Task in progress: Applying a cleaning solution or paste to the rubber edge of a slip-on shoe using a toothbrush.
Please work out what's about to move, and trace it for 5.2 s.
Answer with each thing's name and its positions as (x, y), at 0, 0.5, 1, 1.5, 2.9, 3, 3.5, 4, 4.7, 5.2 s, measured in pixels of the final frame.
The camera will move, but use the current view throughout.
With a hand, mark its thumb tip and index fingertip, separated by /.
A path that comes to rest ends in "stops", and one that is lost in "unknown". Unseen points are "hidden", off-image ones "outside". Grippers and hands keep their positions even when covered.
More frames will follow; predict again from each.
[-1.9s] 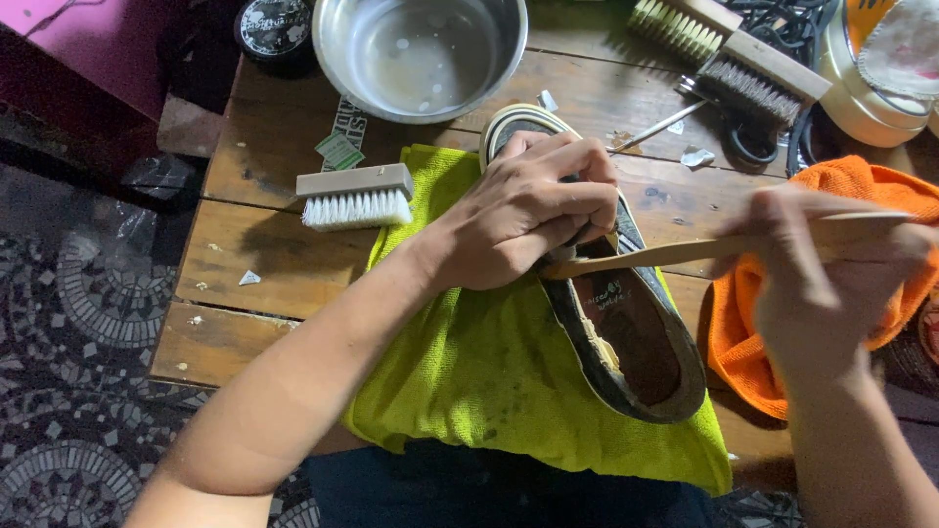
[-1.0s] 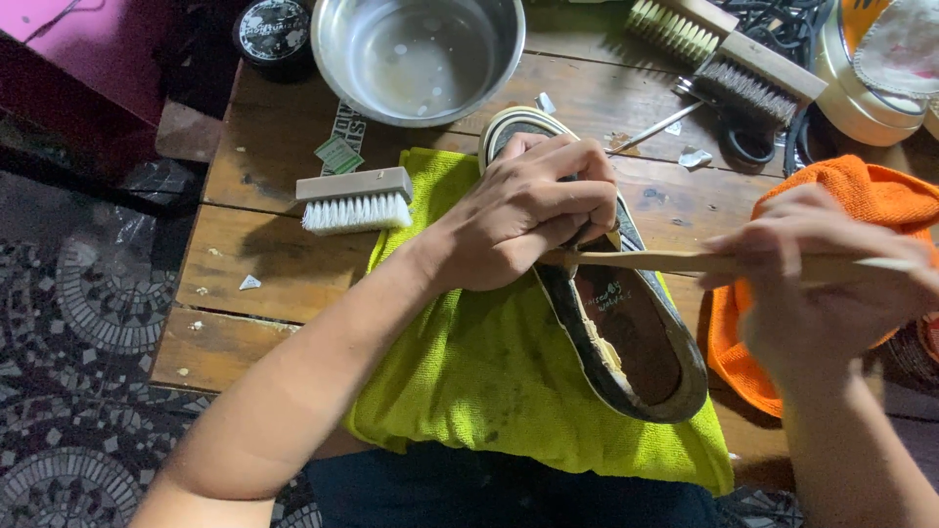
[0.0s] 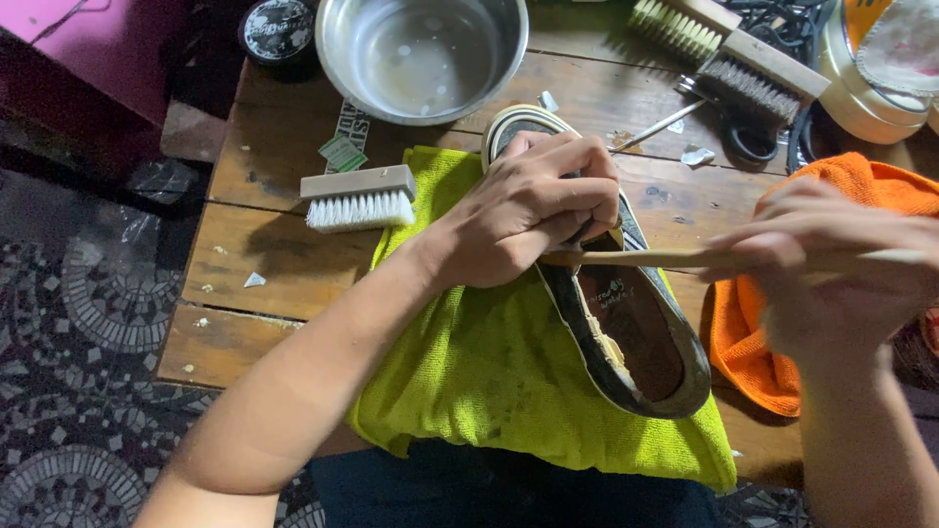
dark checkered slip-on shoe: (602, 265) (601, 265) (602, 266) (601, 266) (598, 265) (596, 263) (603, 263) (605, 263) (625, 261) (628, 260)
wooden toothbrush: (726, 258) (748, 253) (729, 258) (753, 262) (680, 350) (650, 305) (747, 284) (721, 304) (673, 254) (672, 249)
left hand: (575, 217)/(590, 237) (583, 215)/(586, 242) (568, 220)/(591, 239) (583, 210)/(586, 241) (598, 233)/(611, 228) (598, 228)/(611, 226) (600, 234)/(638, 217) (593, 315)/(648, 229) (641, 227)/(643, 228) (639, 226)/(653, 224)
right hand: (738, 234)/(709, 258) (809, 228)/(767, 227) (749, 227)/(729, 248) (840, 238)/(775, 253) (660, 354)/(650, 336) (620, 316)/(626, 303) (751, 253)/(709, 285) (695, 359)/(725, 299) (679, 288)/(698, 268) (670, 269)/(679, 260)

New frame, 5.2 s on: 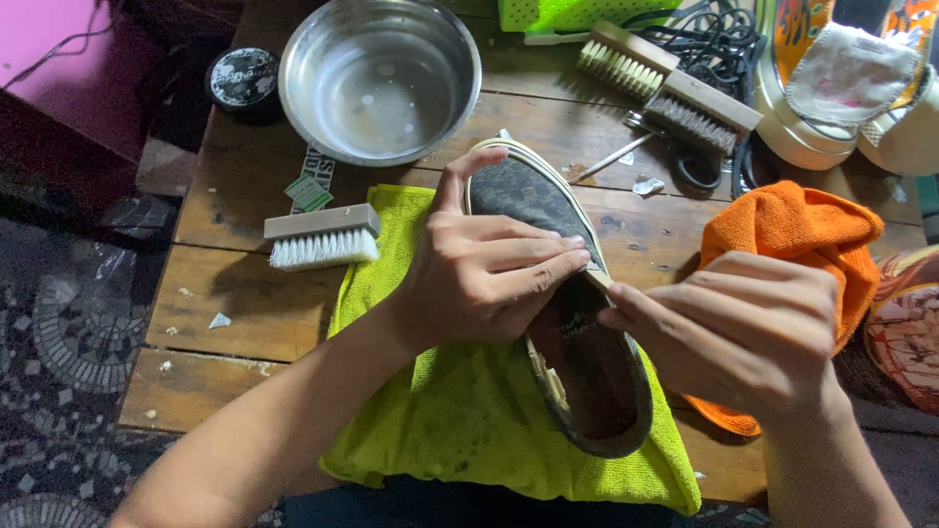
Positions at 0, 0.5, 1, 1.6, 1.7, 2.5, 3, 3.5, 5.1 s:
dark checkered slip-on shoe: (568, 296) (566, 291) (561, 291) (559, 292) (561, 294) (556, 305) (560, 306) (564, 307) (566, 324)
wooden toothbrush: (607, 285) (593, 293) (581, 285) (582, 281) (584, 284) (588, 331) (626, 398) hidden (599, 321)
left hand: (574, 265)/(590, 261) (517, 311)/(576, 171) (520, 378)/(583, 236) (531, 376)/(592, 241) (531, 375)/(592, 243) (540, 371)/(598, 249) (541, 369)/(592, 252) (562, 365)/(608, 263) (588, 297)/(610, 294)
right hand: (606, 304)/(614, 295) (587, 306)/(617, 329) (577, 294)/(608, 313) (564, 282)/(605, 299) (564, 288)/(610, 308) (576, 343)/(587, 358) (635, 416)/(658, 446) (580, 319)/(561, 316) outside

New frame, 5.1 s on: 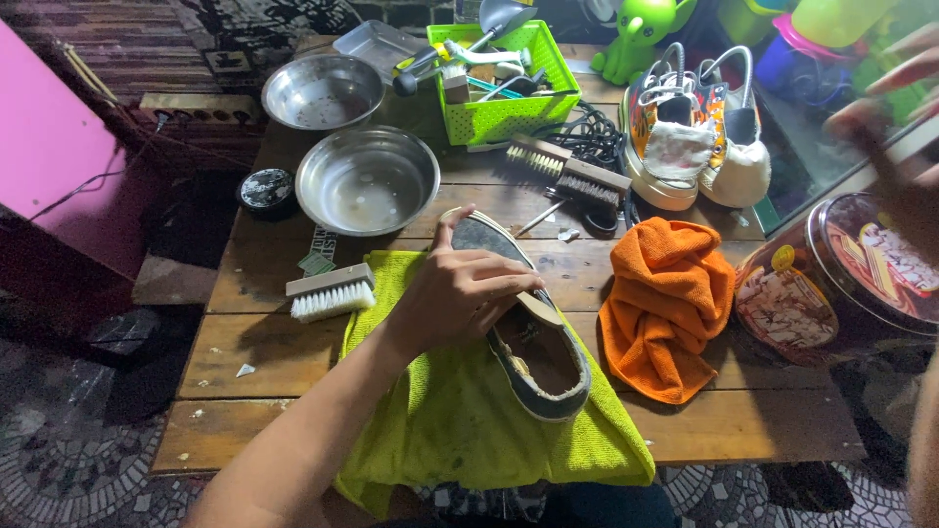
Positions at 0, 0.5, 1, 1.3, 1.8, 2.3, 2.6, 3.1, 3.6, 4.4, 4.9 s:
dark checkered slip-on shoe: (516, 311) (523, 307) (514, 296) (516, 294) (506, 278) (502, 276) (504, 278) (508, 288) stops
wooden toothbrush: (537, 305) (526, 297) (531, 285) (529, 295) (525, 297) (516, 309) (508, 297) (617, 241) (538, 228) (555, 232) (537, 229)
left hand: (527, 288)/(541, 286) (530, 285)/(546, 276) (475, 251)/(482, 194) (469, 249)/(495, 206) (442, 219)/(480, 190) (429, 207)/(472, 186) (433, 208)/(478, 195) (468, 225)/(479, 207) (446, 259)/(449, 199) (445, 232)/(447, 203) (441, 227)/(446, 205)
right hand: (789, 143)/(829, 123) (516, 321)/(512, 302) (539, 308)/(523, 285) (537, 317)/(526, 303) (539, 311)/(532, 305) (511, 331)/(531, 313) (513, 312)/(531, 316) (682, 257)/(663, 259) (553, 235)/(541, 230) (566, 242)/(557, 231) (553, 237)/(539, 228)

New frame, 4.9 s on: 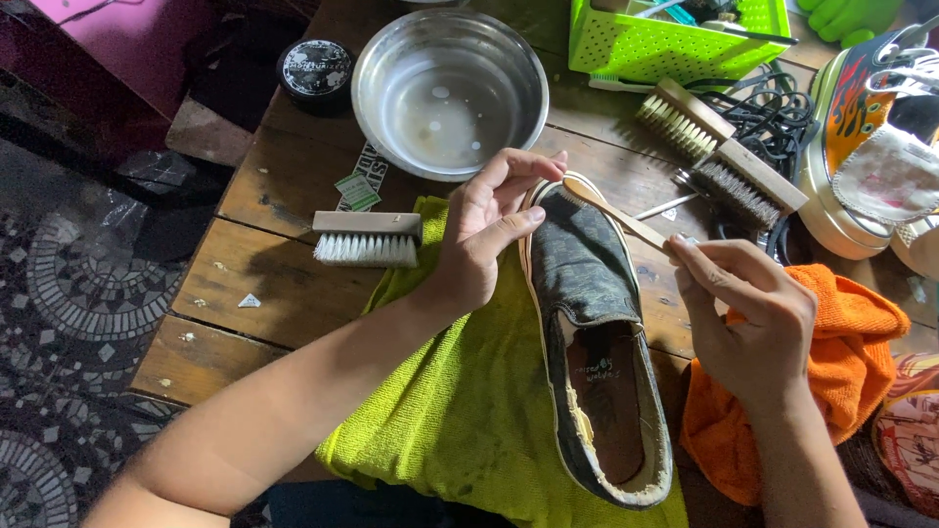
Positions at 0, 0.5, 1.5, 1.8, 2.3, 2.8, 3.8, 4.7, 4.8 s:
dark checkered slip-on shoe: (597, 334) (598, 334) (597, 334) (598, 333) (596, 333) (598, 333) (604, 293) (581, 321) (580, 321)
wooden toothbrush: (663, 245) (688, 251) (668, 269) (667, 261) (701, 225) (678, 261) (761, 293) (696, 327) (704, 315)
left hand: (540, 214)/(558, 185) (545, 216)/(566, 181) (548, 219)/(570, 181) (553, 224)/(573, 179) (547, 239)/(569, 211) (525, 248)/(538, 262) (596, 267)/(598, 273) (585, 300)/(592, 296) (582, 300)/(591, 296)
right hand: (682, 263)/(669, 246) (712, 268)/(697, 249) (688, 264)/(669, 254) (669, 251)/(678, 247) (703, 217)/(717, 229) (683, 247)/(690, 254) (791, 270)/(762, 285) (689, 319)/(728, 319) (691, 309)/(730, 311)

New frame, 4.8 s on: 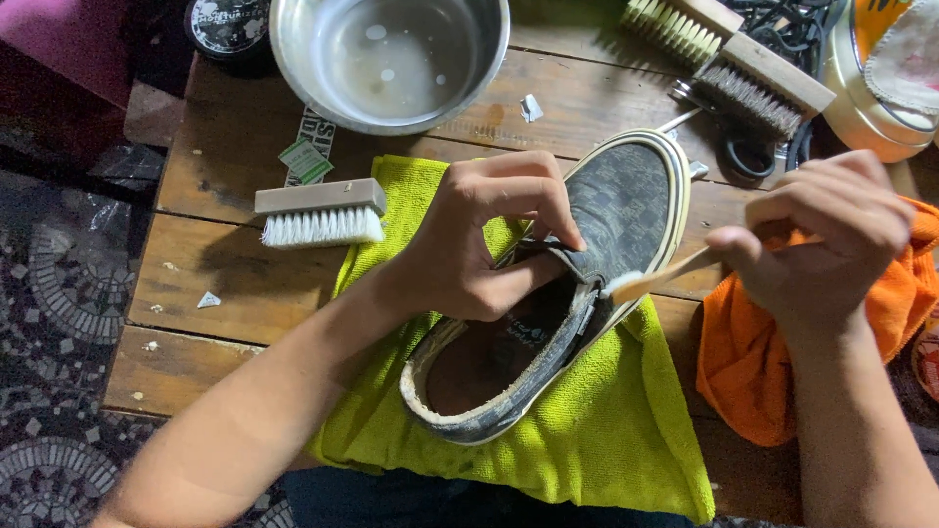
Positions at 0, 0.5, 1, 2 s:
wooden toothbrush: (712, 254) (671, 273) (711, 215) (702, 186)
right hand: (695, 251)/(743, 246) (662, 248)/(703, 251) (697, 176)/(727, 215) (705, 161)/(732, 202)

